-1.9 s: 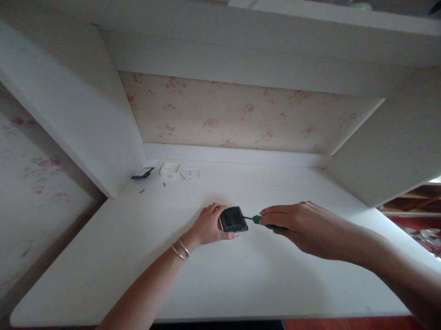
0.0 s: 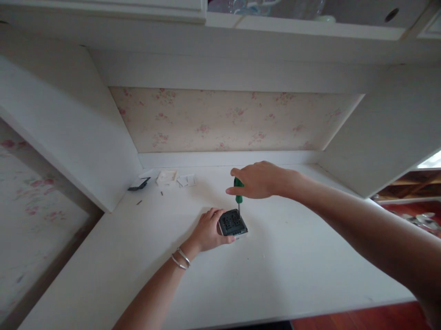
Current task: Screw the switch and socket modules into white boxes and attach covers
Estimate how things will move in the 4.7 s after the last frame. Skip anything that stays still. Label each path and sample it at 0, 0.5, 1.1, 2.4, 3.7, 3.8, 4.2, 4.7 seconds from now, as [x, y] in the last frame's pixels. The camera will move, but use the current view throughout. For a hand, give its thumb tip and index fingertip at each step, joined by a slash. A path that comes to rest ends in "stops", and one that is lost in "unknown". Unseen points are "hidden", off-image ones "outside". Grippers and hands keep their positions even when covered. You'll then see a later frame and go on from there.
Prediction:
green-handled screwdriver: [239, 193] [240, 198] [260, 188] [261, 209] stops
white switch rocker: [183, 181] [183, 181] [183, 181] [183, 181] [192, 178] [198, 184] [213, 212] [219, 219]
left hand: [234, 241]/[229, 213] [233, 241]/[229, 213] [234, 242]/[230, 212] [196, 199]/[196, 196] [197, 184]/[190, 175] [204, 190]/[198, 180] [218, 219]/[217, 207] [224, 227]/[224, 212]
right hand: [229, 191]/[236, 180] [240, 203]/[236, 189] [259, 175]/[277, 186] [265, 216]/[269, 212] [275, 208]/[274, 210] [276, 209]/[275, 211] [245, 237]/[245, 209] [240, 240]/[237, 208]

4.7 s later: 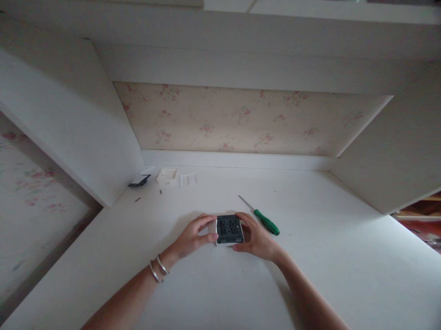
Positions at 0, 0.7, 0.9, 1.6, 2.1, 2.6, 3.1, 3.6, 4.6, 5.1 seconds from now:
white switch rocker: [212, 227] [212, 228] [215, 229] [223, 228] stops
left hand: [218, 236]/[220, 219] [218, 237]/[219, 220] [222, 240]/[221, 218] [228, 241]/[226, 218] [226, 235]/[225, 217] [226, 236]/[225, 217] [226, 237]/[226, 218] [225, 256]/[218, 212] [221, 255]/[220, 214] [222, 253]/[219, 214]
right hand: [235, 250]/[235, 215] [236, 250]/[232, 218] [235, 251]/[232, 217] [234, 251]/[233, 217] [234, 251]/[233, 217] [234, 250]/[233, 218] [233, 252]/[232, 218] [230, 204]/[228, 201] [182, 183]/[184, 179] [193, 181]/[191, 174]

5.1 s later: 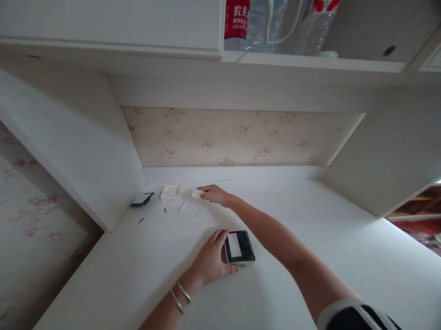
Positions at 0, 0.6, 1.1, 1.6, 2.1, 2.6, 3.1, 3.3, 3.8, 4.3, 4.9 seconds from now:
white switch rocker: [197, 193] [256, 231] [246, 241] stops
left hand: [238, 273]/[231, 230] [239, 271]/[234, 233] [240, 271]/[235, 232] [241, 271]/[234, 232] [241, 270]/[233, 231] [241, 270]/[232, 231] [241, 270]/[232, 229] [241, 271]/[232, 229] [237, 254]/[236, 234] [238, 254]/[236, 234] [221, 233]/[221, 224]
right hand: [202, 197]/[198, 190] [261, 237]/[263, 242] [249, 241]/[250, 252] [247, 246]/[242, 234] [243, 243]/[239, 232] [243, 246]/[238, 234] [246, 245]/[241, 235] [247, 244]/[242, 233] [252, 252]/[243, 236] [250, 248]/[243, 237] [255, 242]/[250, 232]

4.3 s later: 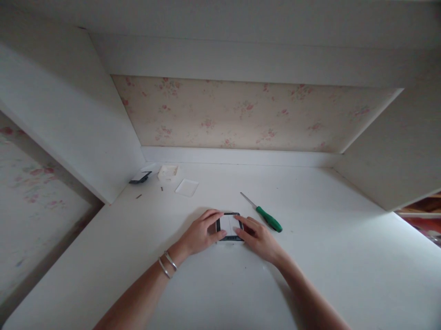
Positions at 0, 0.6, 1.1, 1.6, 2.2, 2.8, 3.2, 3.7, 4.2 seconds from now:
white square cover frame: [187, 188] [187, 188] [186, 188] [193, 182] [232, 225] stops
left hand: [225, 233]/[226, 214] [210, 212]/[212, 204] [178, 194]/[182, 190] [184, 183]/[186, 183] [228, 207]/[229, 213] [223, 209]/[225, 209] [221, 236]/[218, 210] [222, 247]/[219, 209] [225, 245]/[221, 207]
right hand: [238, 229]/[233, 218] [244, 223]/[241, 214] [247, 219]/[242, 216] [252, 214]/[245, 213] [242, 246]/[246, 207] [239, 243]/[240, 211] [238, 242]/[238, 212] [238, 243]/[238, 212] [241, 245]/[243, 211]

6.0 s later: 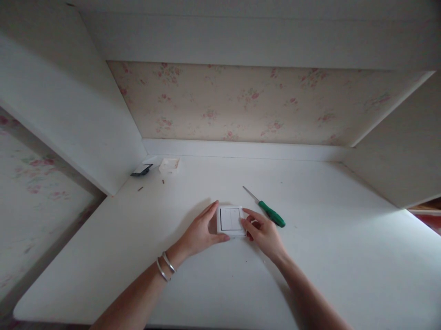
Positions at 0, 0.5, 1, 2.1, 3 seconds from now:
black switch module in white box: [232, 222] [231, 222] [231, 222] [233, 224] [283, 230]
white switch rocker: [226, 219] [226, 219] [226, 219] [227, 221] [278, 226]
white switch rocker: [236, 218] [236, 218] [236, 218] [237, 221] [290, 228]
white square cover frame: [232, 220] [231, 220] [232, 220] [234, 223] [287, 230]
left hand: [227, 239]/[219, 202] [227, 239]/[222, 204] [225, 242]/[219, 202] [225, 245]/[224, 209] [257, 261]/[250, 214]
right hand: [243, 219]/[241, 210] [242, 220]/[241, 212] [240, 235]/[242, 207] [240, 247]/[240, 209] [290, 253]/[288, 210]

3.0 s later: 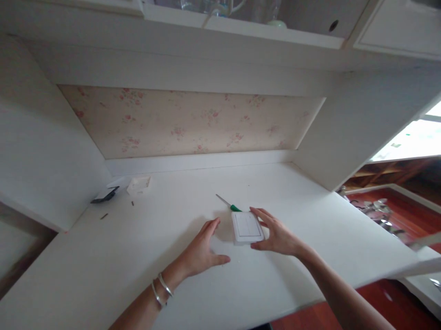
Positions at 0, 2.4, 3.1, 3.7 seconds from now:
black switch module in white box: [247, 227] [287, 190] stops
white switch rocker: [243, 225] [284, 188] stops
white switch rocker: [252, 224] [290, 187] stops
white square cover frame: [247, 225] [287, 188] stops
white mounting box: [139, 186] [139, 186] [139, 183] [178, 214]
left hand: [229, 261]/[220, 219] [126, 208]/[128, 209] [136, 191]/[140, 191] [172, 235]/[182, 225]
right hand: [255, 247]/[250, 208] [277, 209]/[280, 201] [259, 223]/[260, 218] [257, 222]/[258, 218]

